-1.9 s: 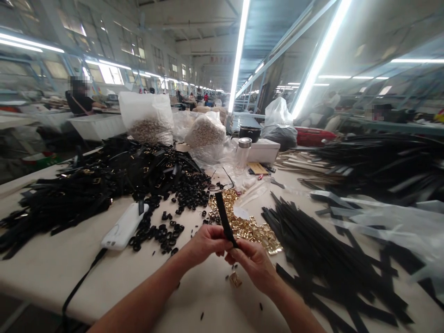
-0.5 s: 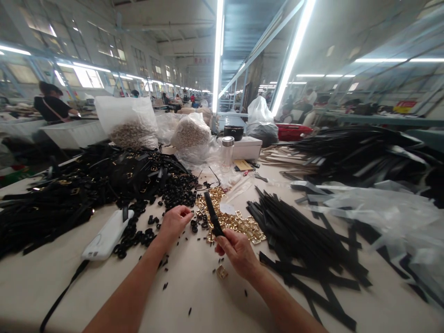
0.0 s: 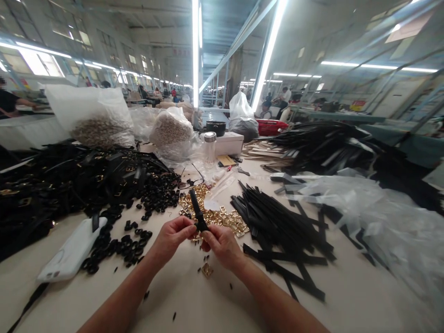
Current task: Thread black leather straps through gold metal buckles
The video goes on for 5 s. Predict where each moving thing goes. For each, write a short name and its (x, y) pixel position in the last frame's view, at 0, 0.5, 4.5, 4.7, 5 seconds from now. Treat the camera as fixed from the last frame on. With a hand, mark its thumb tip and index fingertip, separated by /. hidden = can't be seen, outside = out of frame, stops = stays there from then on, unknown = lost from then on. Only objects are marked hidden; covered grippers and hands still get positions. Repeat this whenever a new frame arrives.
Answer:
short black leather strap with gold buckle: (198, 212) (195, 219) outside outside outside
small black keeper loop: (196, 223) (200, 234) hidden hidden hidden
left hand: (197, 227)/(194, 231) (198, 239)/(199, 233) outside outside outside
right hand: (202, 232)/(199, 241) (203, 242)/(202, 251) outside outside outside

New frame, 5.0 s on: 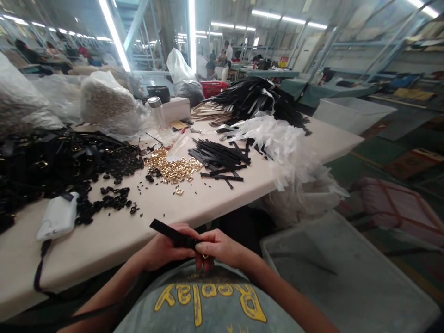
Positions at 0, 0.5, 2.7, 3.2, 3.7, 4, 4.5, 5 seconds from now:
short black leather strap with gold buckle: (175, 236) (157, 262) (53, 219) hidden hidden hidden hidden hidden
long black leather strap: (80, 315) outside hidden hidden hidden hidden hidden hidden
short black leather strap: hidden hidden hidden (213, 174) (213, 174) (214, 174) (180, 185) (184, 186)
left hand: (196, 253)/(200, 242) (185, 279)/(187, 267) (73, 208)/(78, 206) outside (154, 169)/(155, 165) (161, 173)/(164, 173) (170, 178)/(173, 176) (168, 176)/(171, 174)
right hand: (195, 249)/(194, 259) (187, 281)/(184, 285) unknown

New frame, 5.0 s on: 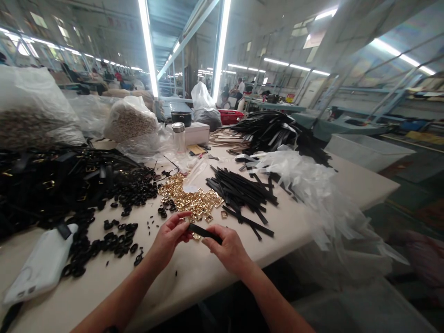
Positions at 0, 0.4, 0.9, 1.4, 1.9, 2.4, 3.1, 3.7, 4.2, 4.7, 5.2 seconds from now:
short black leather strap: (207, 235) (216, 227) (212, 241) (219, 247) (223, 251) (224, 251) (229, 251) (229, 251) (231, 248) (234, 248) (231, 251)
small black keeper loop: hidden hidden hidden hidden hidden hidden hidden (162, 212) (183, 214) (211, 233) (205, 241)
left hand: (190, 221)/(191, 214) (209, 245)/(209, 243) (203, 239)/(203, 225) (203, 242)/(205, 227) (204, 248)/(204, 249) (204, 249)/(207, 248) (189, 229)/(191, 229) (160, 212)/(163, 212) (183, 216)/(181, 212) (209, 233)/(206, 228) (207, 237)/(204, 237)
right hand: (202, 240)/(202, 238) (222, 211)/(222, 209) (204, 248)/(202, 236) (207, 243)/(206, 244) (213, 248)/(212, 250) (213, 249)/(213, 252) (208, 248)/(208, 250) (208, 248)/(208, 250) (211, 243)/(211, 244) (216, 238)/(216, 237) (212, 246)/(210, 247)

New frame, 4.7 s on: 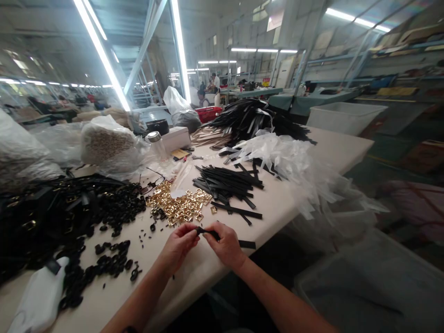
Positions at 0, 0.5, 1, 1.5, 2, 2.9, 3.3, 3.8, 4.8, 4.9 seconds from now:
short black leather strap: (223, 239) (220, 243) (221, 243) (222, 240) (220, 244) (222, 241) (222, 241) (221, 242) (211, 242) (211, 242)
small black keeper loop: (199, 230) (193, 240) (195, 239) (199, 233) (195, 245) (200, 235) (202, 239) (201, 242) (202, 238) (204, 239)
left hand: (196, 231)/(194, 227) (194, 235)/(192, 237) (196, 235)/(195, 237) (198, 236)/(197, 230) (196, 241)/(195, 242) (199, 237)/(197, 236) (208, 247)/(210, 246) (200, 237)/(198, 229) (197, 239)/(198, 232) (198, 238)/(199, 237)
right hand: (205, 234)/(204, 233) (201, 243)/(200, 244) (202, 242)/(200, 242) (203, 235)/(203, 236) (200, 244)/(200, 247) (201, 239)/(202, 237) (208, 230)/(205, 219) (200, 238)/(200, 230) (197, 243)/(201, 238) (198, 243)/(201, 238)

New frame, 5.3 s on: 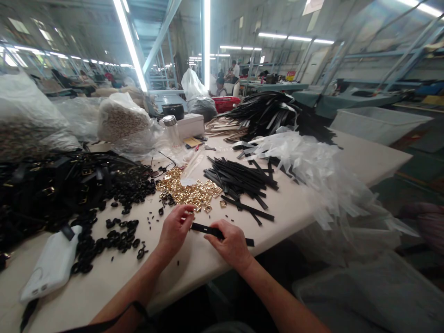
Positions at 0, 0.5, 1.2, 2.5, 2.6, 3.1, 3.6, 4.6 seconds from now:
short black leather strap: (220, 234) (221, 233) (219, 233) (242, 230) stops
left hand: (194, 214)/(195, 210) (201, 220)/(201, 229) (200, 219)/(200, 228) (132, 235)/(135, 236) (131, 241)/(134, 241) (157, 221)/(159, 221) (185, 209)/(186, 207) (202, 218)/(200, 221)
right hand: (206, 234)/(210, 230) (205, 230)/(204, 223) (203, 230)/(202, 229) (218, 224)/(221, 226) stops

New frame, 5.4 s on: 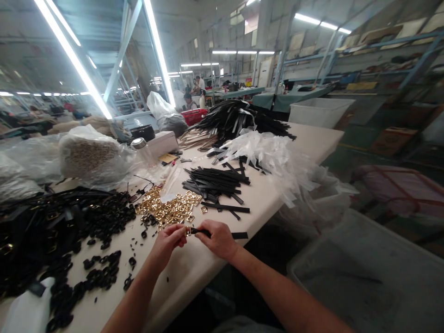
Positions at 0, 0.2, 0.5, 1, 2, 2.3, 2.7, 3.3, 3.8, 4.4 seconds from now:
short black leather strap: (215, 234) (215, 235) (213, 227) (202, 233) (209, 235) (209, 234) (207, 234) (199, 239) (195, 236) (206, 239)
left hand: (188, 229)/(188, 233) (186, 228)/(187, 231) (185, 226)/(184, 225) (188, 232)/(186, 225) (187, 232)/(188, 224) (188, 232)/(188, 225) (189, 234)/(187, 227) (189, 237)/(189, 232) (195, 241)/(193, 233) (197, 237)/(194, 239)
right hand: (197, 234)/(197, 233) (197, 234)/(196, 233) (200, 228)/(202, 230) (192, 227)/(196, 234) (191, 232)/(193, 232) (192, 233)/(191, 228) (202, 236)/(199, 242) (199, 243)/(193, 248) (192, 240)/(194, 249) (197, 240)/(201, 245)

